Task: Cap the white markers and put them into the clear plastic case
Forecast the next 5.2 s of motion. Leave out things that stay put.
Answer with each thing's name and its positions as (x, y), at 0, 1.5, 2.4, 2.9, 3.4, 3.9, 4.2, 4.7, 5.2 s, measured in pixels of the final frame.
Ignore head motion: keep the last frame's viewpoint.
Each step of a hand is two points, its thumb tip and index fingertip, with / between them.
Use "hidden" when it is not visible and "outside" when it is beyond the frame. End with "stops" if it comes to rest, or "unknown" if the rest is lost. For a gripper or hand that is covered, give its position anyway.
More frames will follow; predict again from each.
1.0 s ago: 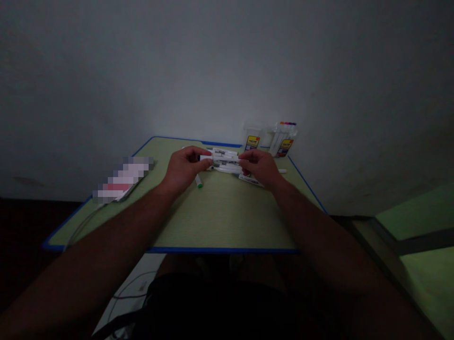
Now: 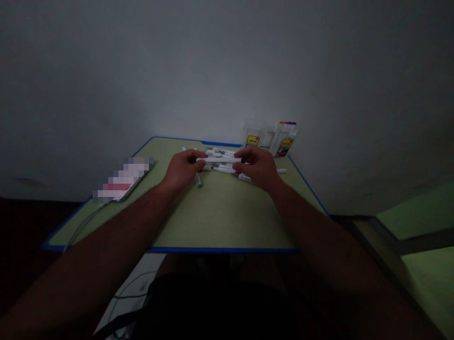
white marker with dark ends: (222, 160) (219, 160) (220, 161) (218, 166) (217, 168) (218, 167) (221, 165) (224, 157) (226, 155)
left hand: (206, 163)/(207, 158) (212, 161)/(209, 150) (213, 160)/(212, 154) (217, 170)/(221, 162) (218, 174)/(219, 165) (217, 171)/(219, 165) (215, 170)/(217, 165) (208, 162)/(210, 158) (205, 162)/(206, 155)
right hand: (231, 166)/(235, 157) (233, 171)/(230, 167) (231, 165)/(230, 164) (224, 172)/(226, 162) (226, 171)/(226, 167) (228, 169)/(230, 166) (234, 163)/(236, 161) (244, 153)/(248, 151) (247, 152)/(252, 149)

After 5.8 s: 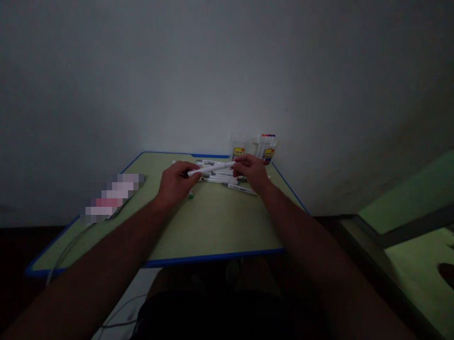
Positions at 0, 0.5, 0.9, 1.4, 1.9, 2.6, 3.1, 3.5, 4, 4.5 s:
white marker with dark ends: (212, 168) (254, 136) (287, 126) (272, 138) hidden hidden hidden hidden hidden hidden
left hand: (199, 173)/(199, 169) (199, 173)/(200, 169) (199, 173)/(199, 172) (198, 174)/(199, 172) (198, 175)/(200, 173) (199, 175)/(200, 174) (197, 174)/(198, 173) (180, 169)/(183, 168) (167, 166)/(170, 166) (171, 170)/(173, 169)
right hand: (230, 164)/(234, 161) (276, 133)/(279, 131) (309, 116)/(313, 113) (273, 134)/(273, 131) (266, 138)/(265, 136) (268, 138)/(267, 136) (272, 129)/(269, 129) (250, 148)/(251, 153) (250, 164)/(246, 163) (247, 169)/(247, 173)

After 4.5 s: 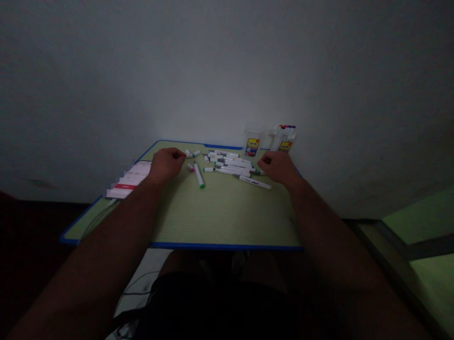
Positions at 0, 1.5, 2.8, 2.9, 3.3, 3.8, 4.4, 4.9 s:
white marker with yellow end: (255, 182) (250, 170) (255, 163) (254, 163) (257, 159) (257, 158) (256, 158) (247, 161)
white and yellow marker cap: hidden hidden hidden hidden hidden hidden (222, 153) (204, 160)
left hand: (183, 158)/(185, 158) (188, 159)/(190, 159) (202, 161)/(204, 162) (207, 158)/(208, 159) (230, 158)/(232, 156) (236, 161)/(239, 160) (224, 157)/(224, 153) (205, 159)/(208, 154)
right hand: (260, 162)/(260, 166) (247, 172)/(245, 171) (252, 162)/(251, 164) (253, 162)/(251, 164) (255, 158)/(254, 160) (255, 157)/(254, 159) (254, 158)/(253, 159) (246, 163)/(247, 163)

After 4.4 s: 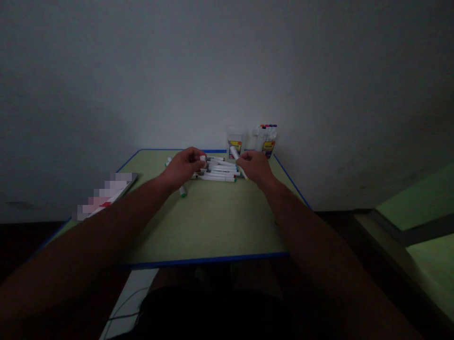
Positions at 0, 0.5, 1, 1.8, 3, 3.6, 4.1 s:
white marker with yellow end: (238, 161) (230, 165) (230, 170) (229, 173) (221, 178) (221, 180) (223, 182)
white and yellow marker cap: (203, 159) (183, 168) (183, 168) (187, 170) (199, 180) (199, 180) hidden
left hand: (205, 163)/(205, 158) (184, 167)/(186, 161) (183, 167)/(187, 161) (186, 169)/(190, 163) (201, 176)/(201, 176) (201, 176)/(201, 175) unknown
right hand: (238, 161)/(237, 162) (230, 167)/(230, 167) (226, 165)/(223, 154) (225, 167)/(220, 161) (216, 170)/(213, 164) (216, 172)/(213, 161) (216, 173)/(218, 165)

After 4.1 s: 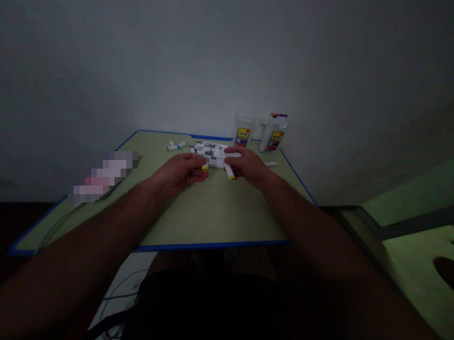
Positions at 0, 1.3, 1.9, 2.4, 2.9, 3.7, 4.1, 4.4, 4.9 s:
white marker with yellow end: (228, 170) (231, 160) (232, 162) (227, 166) (226, 166) (226, 166) (226, 166) (226, 161) (226, 157)
white and yellow marker cap: hidden (198, 162) (200, 163) (204, 166) (205, 168) (205, 167) (206, 167) (204, 164) (207, 163)
right hand: (222, 160)/(225, 152) (231, 159)/(233, 158) (232, 163)/(232, 161) (229, 165)/(229, 163) (229, 166)/(228, 164) (228, 165)/(228, 164) (226, 162)/(230, 164) (226, 160)/(229, 158) (226, 164)/(221, 154)

